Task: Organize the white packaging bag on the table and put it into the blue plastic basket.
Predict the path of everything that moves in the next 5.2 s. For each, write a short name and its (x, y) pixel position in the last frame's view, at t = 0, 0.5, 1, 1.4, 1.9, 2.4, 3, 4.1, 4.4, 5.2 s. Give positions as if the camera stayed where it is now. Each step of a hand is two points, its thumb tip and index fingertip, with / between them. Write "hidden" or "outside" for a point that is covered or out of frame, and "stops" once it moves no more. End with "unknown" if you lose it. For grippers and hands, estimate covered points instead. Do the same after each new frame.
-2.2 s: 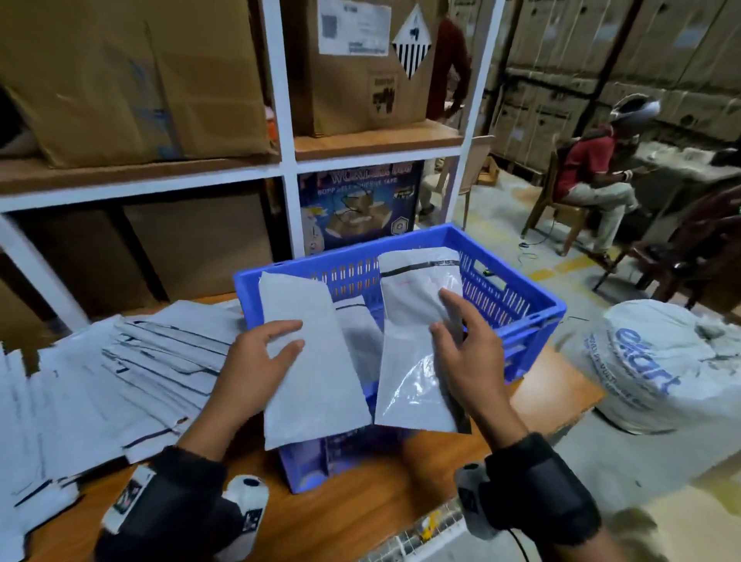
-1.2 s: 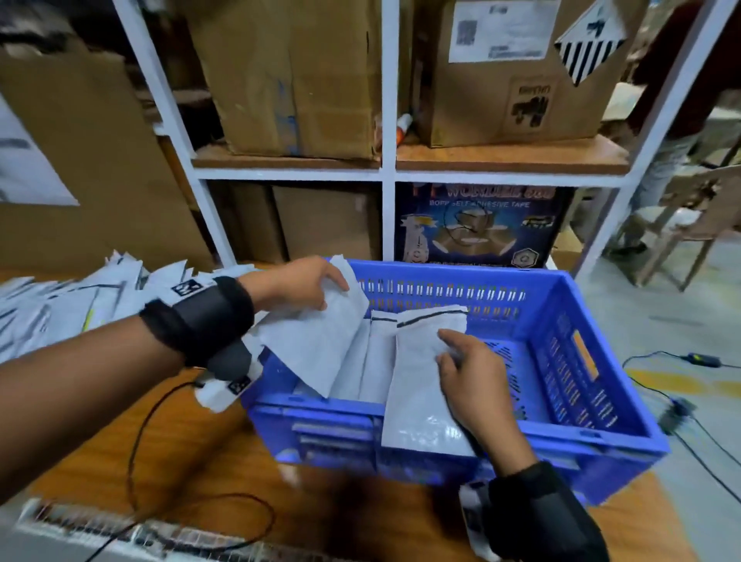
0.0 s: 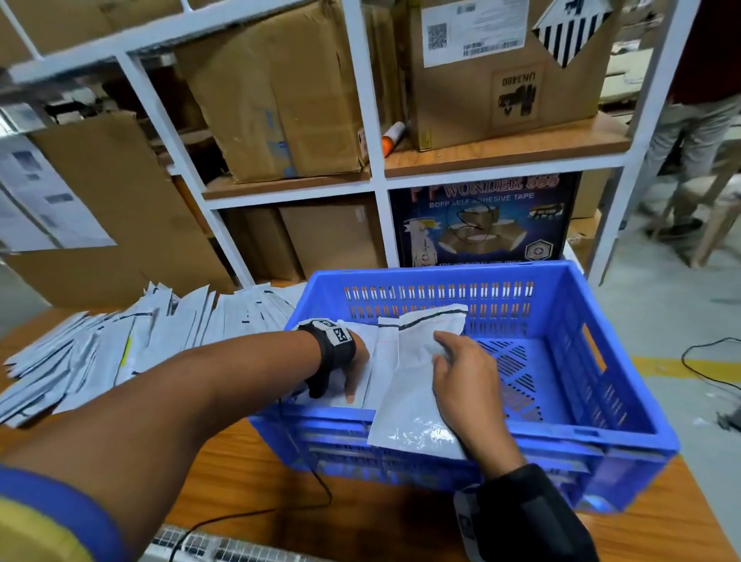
glossy white bag with black top stripe: (417, 380) (418, 388) (392, 328) (393, 366) (397, 366) (391, 360) stops
glossy white packaging bag: (104, 353) (104, 353) (104, 353) (104, 353) (104, 353) (104, 353) (104, 353) (104, 353) (104, 353) (80, 361)
left hand: (353, 408)/(348, 374) (332, 362)/(330, 317) (327, 361)/(318, 321) (326, 357)/(314, 314) (330, 358)/(314, 311) (329, 359)/(315, 312) (306, 340)/(303, 311) (61, 404)/(63, 388) (81, 373)/(84, 366) (79, 354)/(77, 354)
right hand: (440, 353)/(439, 329) (440, 364)/(431, 336) (416, 309)/(407, 312) (397, 367)/(401, 329) (386, 404)/(390, 339) (382, 396)/(390, 336) (329, 326)/(358, 266) (107, 385)/(129, 353) (136, 377)/(160, 361) (140, 400)/(173, 362)

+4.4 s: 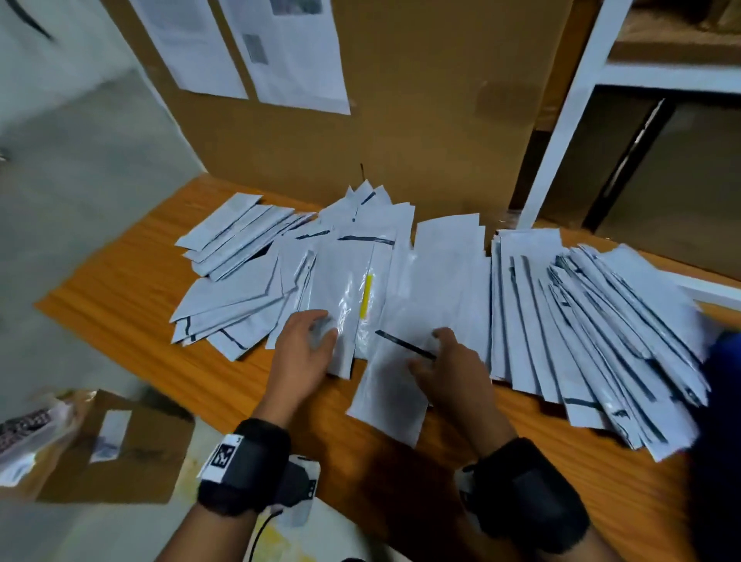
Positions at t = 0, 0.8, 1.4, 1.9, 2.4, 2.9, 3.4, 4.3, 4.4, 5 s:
glossy white packaging bag: (336, 299) (322, 304) (448, 390) outside outside outside outside outside outside outside
folded white bag with black stripe: (399, 371) (402, 373) (569, 485) outside outside outside outside outside outside outside
left hand: (334, 328)/(329, 313) (317, 290)/(312, 287) (442, 369)/(440, 355) outside outside outside outside outside outside outside
right hand: (411, 357)/(431, 333) (404, 383)/(465, 347) (566, 499)/(582, 494) outside unknown

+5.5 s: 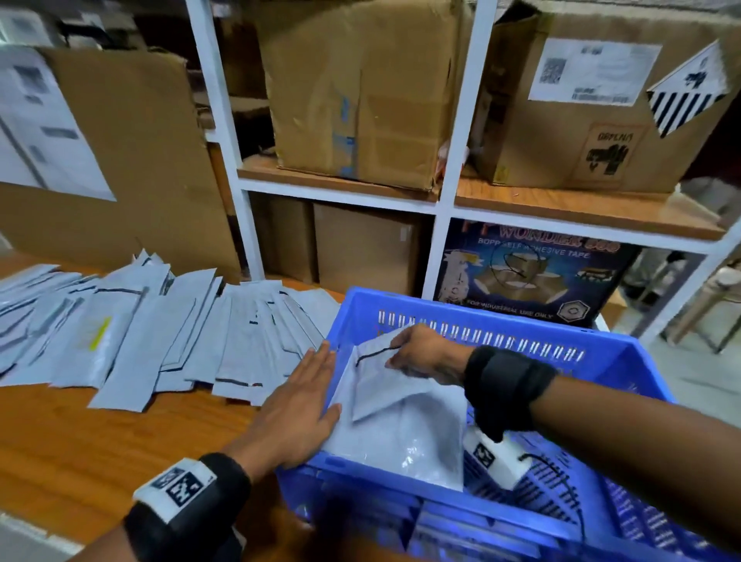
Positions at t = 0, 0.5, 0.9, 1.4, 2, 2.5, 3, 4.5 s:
folded white bag with black stripe: (388, 373) (368, 391) stops
white bag with yellow label: (96, 335) (96, 335) (96, 335) (96, 335) (96, 335) (96, 335) (96, 335) (65, 316)
long white packaging bag: (141, 348) (141, 348) (141, 348) (141, 348) (141, 348) (141, 348) (141, 348) (121, 357)
left hand: (342, 395)/(332, 339) (336, 399)/(331, 341) (340, 399)/(333, 342) (340, 396)/(338, 345) (340, 403)/(336, 361) (13, 509)/(39, 446) outside (69, 314)/(69, 308)
right hand: (391, 368)/(397, 363) (353, 426)/(361, 375) (356, 408)/(366, 362) (389, 401)/(396, 356) (370, 449)/(403, 405) (66, 532)/(145, 461) (15, 428)/(61, 384) (125, 349)/(131, 349)

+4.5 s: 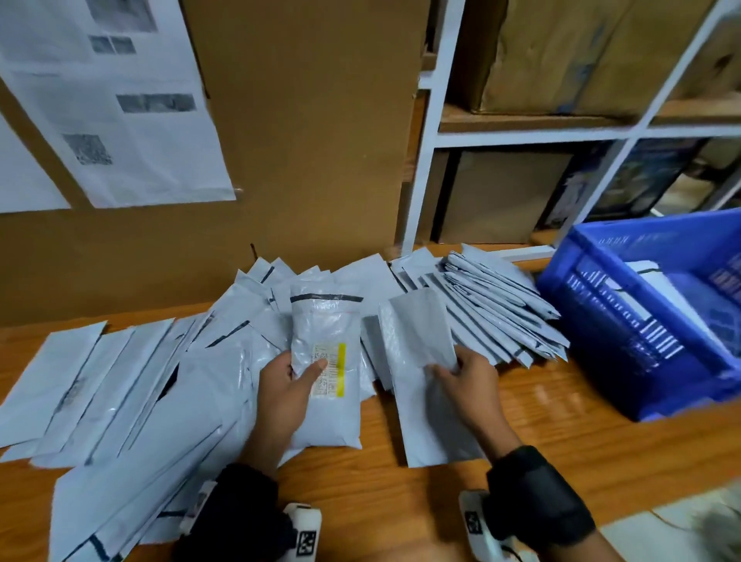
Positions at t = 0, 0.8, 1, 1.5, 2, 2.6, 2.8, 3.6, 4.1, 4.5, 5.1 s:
white bag with yellow label: (325, 363) (701, 370) outside outside (704, 310) (680, 274) (675, 306) (657, 307) stops
long white packaging bag: (426, 377) outside outside outside outside outside outside outside outside (725, 293) (697, 307)
left hand: (323, 358)/(319, 352) (703, 355)/(685, 349) outside (738, 288)/(726, 283) (699, 287)/(687, 263) (690, 253)/(672, 236) (677, 280)/(663, 276) (733, 300)/(684, 267) (720, 313)/(667, 282) (711, 316)/(662, 283) (708, 315)/(660, 285)
right hand: (429, 365)/(437, 363) outside outside outside outside outside outside outside outside (733, 278)/(711, 271) (714, 321)/(663, 265)

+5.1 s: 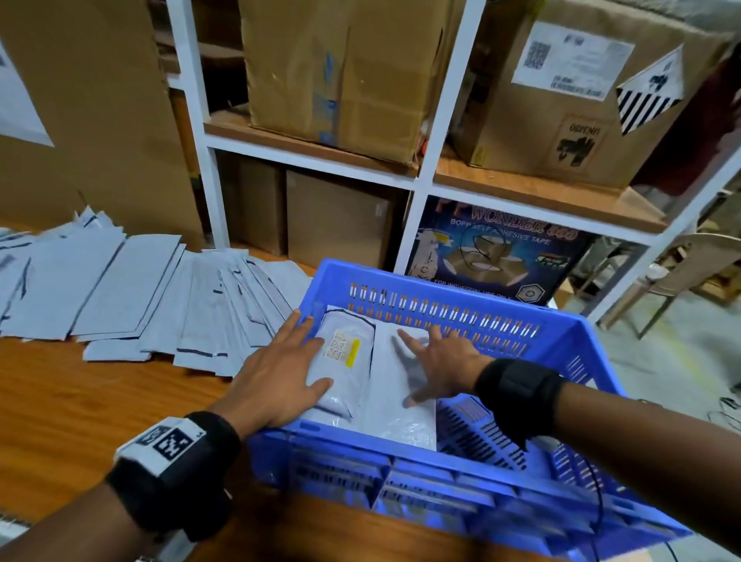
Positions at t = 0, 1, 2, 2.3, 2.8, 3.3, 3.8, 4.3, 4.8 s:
plain white packaging bag: (60, 284) (60, 284) (60, 284) (60, 284) (60, 284) (60, 282) (49, 268) (38, 259) (138, 309)
plain white packaging bag: (127, 284) (127, 284) (127, 284) (127, 284) (127, 284) (126, 283) (127, 280) (107, 270) (220, 370)
left hand: (334, 375)/(325, 330) (339, 375)/(325, 316) outside outside outside (45, 269)/(34, 270) (33, 268)/(8, 270) (10, 241)/(11, 250) (102, 280)/(100, 287)
right hand: (406, 406)/(399, 329) (402, 343)/(417, 286) (57, 499)/(130, 413) outside (8, 331)/(50, 294) (113, 292)/(140, 283) (118, 290)/(137, 281) (98, 286)/(97, 288) (201, 401)/(219, 395)

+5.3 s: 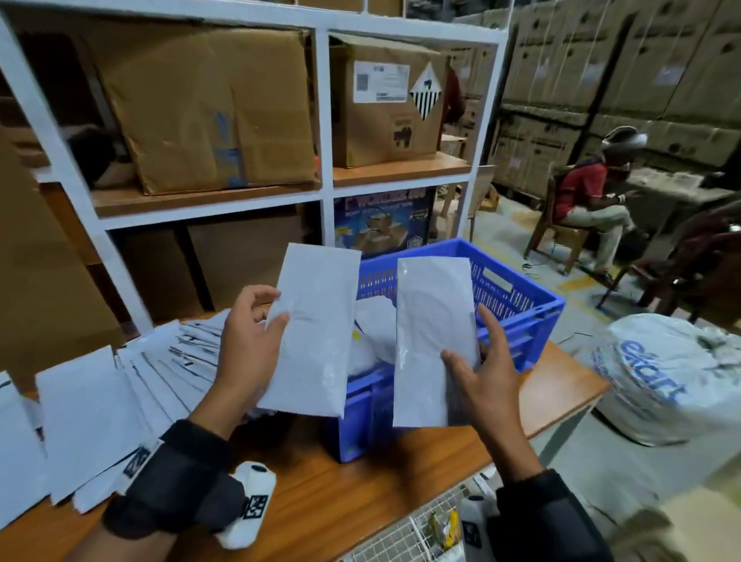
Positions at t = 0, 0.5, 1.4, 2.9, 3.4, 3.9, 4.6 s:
plain white packaging bag: (313, 329) (321, 330) (364, 354) hidden hidden hidden hidden
plain white packaging bag: (435, 342) (441, 299) (459, 289) (415, 280) (399, 327) stops
left hand: (285, 307)/(278, 294) (303, 314)/(315, 309) (387, 337)/(385, 333) (383, 335)/(350, 320) (377, 346)/(346, 312) (378, 360)/(349, 338) (381, 345)/(344, 319)
right hand: (443, 352)/(474, 309) (458, 303)/(452, 284) (473, 289)/(462, 276) (425, 274)/(414, 267) (416, 336)/(392, 312) (408, 373)/(371, 329) (397, 349)/(368, 306)

